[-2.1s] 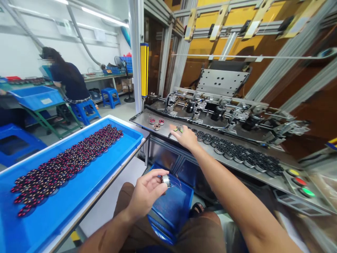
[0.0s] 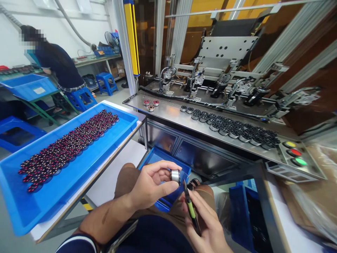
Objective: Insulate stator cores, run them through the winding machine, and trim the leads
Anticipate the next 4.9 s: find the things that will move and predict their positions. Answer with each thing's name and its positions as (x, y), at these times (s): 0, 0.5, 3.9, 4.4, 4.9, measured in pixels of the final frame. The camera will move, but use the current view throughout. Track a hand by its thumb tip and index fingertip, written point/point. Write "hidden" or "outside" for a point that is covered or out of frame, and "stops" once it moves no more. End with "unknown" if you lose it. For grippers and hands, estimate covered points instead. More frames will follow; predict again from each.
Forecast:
copper-wound stator: (175, 176) (169, 175) (160, 169) (101, 166) (122, 121)
green and black wire cutters: (190, 205) (179, 197) (185, 181) (168, 107) (169, 110)
left hand: (179, 185)/(179, 169) (172, 179)/(174, 170) (162, 175)/(162, 162) (105, 171)/(105, 153) (126, 120)/(124, 116)
right hand: (190, 211)/(185, 186) (184, 204)/(180, 181) (189, 195)/(182, 174) (166, 112)/(170, 109) (167, 111)/(170, 108)

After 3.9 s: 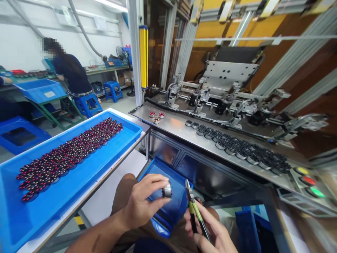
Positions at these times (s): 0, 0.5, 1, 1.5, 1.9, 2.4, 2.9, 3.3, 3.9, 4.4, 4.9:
copper-wound stator: (166, 190) (103, 179) (126, 130) stops
green and black wire cutters: (193, 206) (175, 121) (176, 123) (175, 122) (174, 121) (173, 122) (170, 123) (170, 119) (170, 122) stops
copper-wound stator: (156, 120) (156, 120) (156, 120) (156, 120) (156, 120) (156, 120) (157, 119) (149, 123) (171, 182) (169, 187) (169, 186)
left hand: (168, 196)/(169, 182) (106, 184)/(108, 165) (130, 129)/(129, 125) (116, 149)/(116, 144) (123, 144)/(123, 140) (130, 126)/(129, 124) (159, 119)/(157, 113) (154, 125)/(147, 112) (177, 195)/(170, 170) (174, 203)/(167, 177) (175, 198)/(169, 171)
right hand: (196, 222)/(188, 195) (171, 125)/(175, 122) (172, 124)/(174, 121) (171, 123)/(174, 121) (171, 123)/(174, 120) (171, 123)/(174, 120) (168, 124)/(170, 119) (165, 117)/(168, 115) (178, 183)/(185, 205) (168, 214)/(162, 215) (170, 207)/(171, 221)

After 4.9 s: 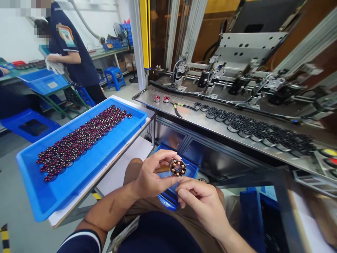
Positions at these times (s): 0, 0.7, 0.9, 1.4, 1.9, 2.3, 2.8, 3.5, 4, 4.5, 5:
copper-wound stator: (177, 169) (183, 178) (181, 177) (187, 182) (184, 178) (184, 182) (181, 180) (183, 182) (183, 182) (191, 190) (197, 191)
left hand: (184, 180)/(177, 154) (189, 195)/(183, 157) (187, 194)/(180, 155) (189, 195)/(188, 162) (193, 190)/(189, 169) (190, 189)/(190, 173) (188, 190)/(186, 170) (187, 191)/(190, 173) (187, 193)/(192, 174) (199, 210)/(198, 182) (206, 217)/(204, 186)
right hand: (179, 188)/(179, 200) (192, 179)/(195, 198) (189, 198)/(199, 216) (196, 182)/(198, 193) (197, 184)/(197, 192) (200, 179)/(196, 187) (199, 178)/(194, 179) (199, 186)/(196, 193) (196, 191)/(192, 195) (203, 209)/(199, 191) (207, 201)/(202, 208)

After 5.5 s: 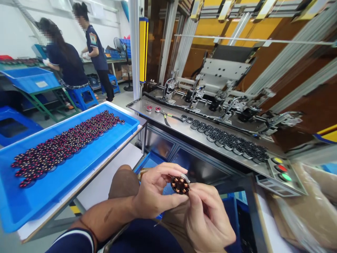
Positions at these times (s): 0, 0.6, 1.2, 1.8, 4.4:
copper-wound stator: (180, 185) (175, 177) (171, 183) (172, 181) hidden
left hand: (188, 201)/(182, 176) (170, 180)/(180, 172) (166, 179)/(171, 179) (175, 194)/(172, 171) unknown
right hand: (190, 189)/(188, 191) (186, 180)/(182, 184) (182, 181)/(177, 184) (176, 174)/(176, 188) unknown

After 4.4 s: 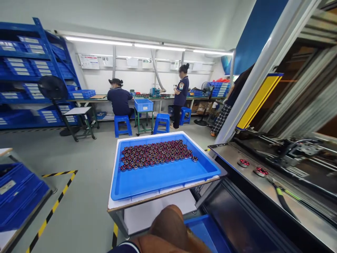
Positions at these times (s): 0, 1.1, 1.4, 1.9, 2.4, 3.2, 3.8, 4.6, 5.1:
copper-wound stator: hidden outside outside outside outside outside outside outside (250, 252)

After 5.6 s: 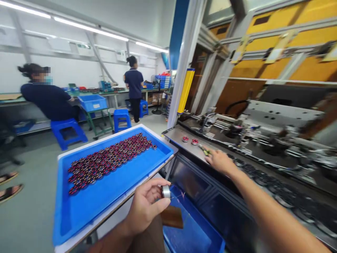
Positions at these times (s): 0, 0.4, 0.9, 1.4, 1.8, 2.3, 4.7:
green and black wire cutters: (206, 152) (230, 170) outside outside outside outside hidden
copper-wound stator: (165, 192) (181, 204) (227, 237) (217, 233) (215, 233) (215, 236) (218, 239)
left hand: (170, 201)/(168, 186) (189, 216)/(185, 196) outside/(230, 226) (230, 251)/(222, 225) (227, 250)/(219, 224) (219, 239)/(218, 230) (212, 245)/(225, 231)
right hand: (203, 156)/(206, 151) (230, 171)/(218, 172) outside outside outside outside unknown

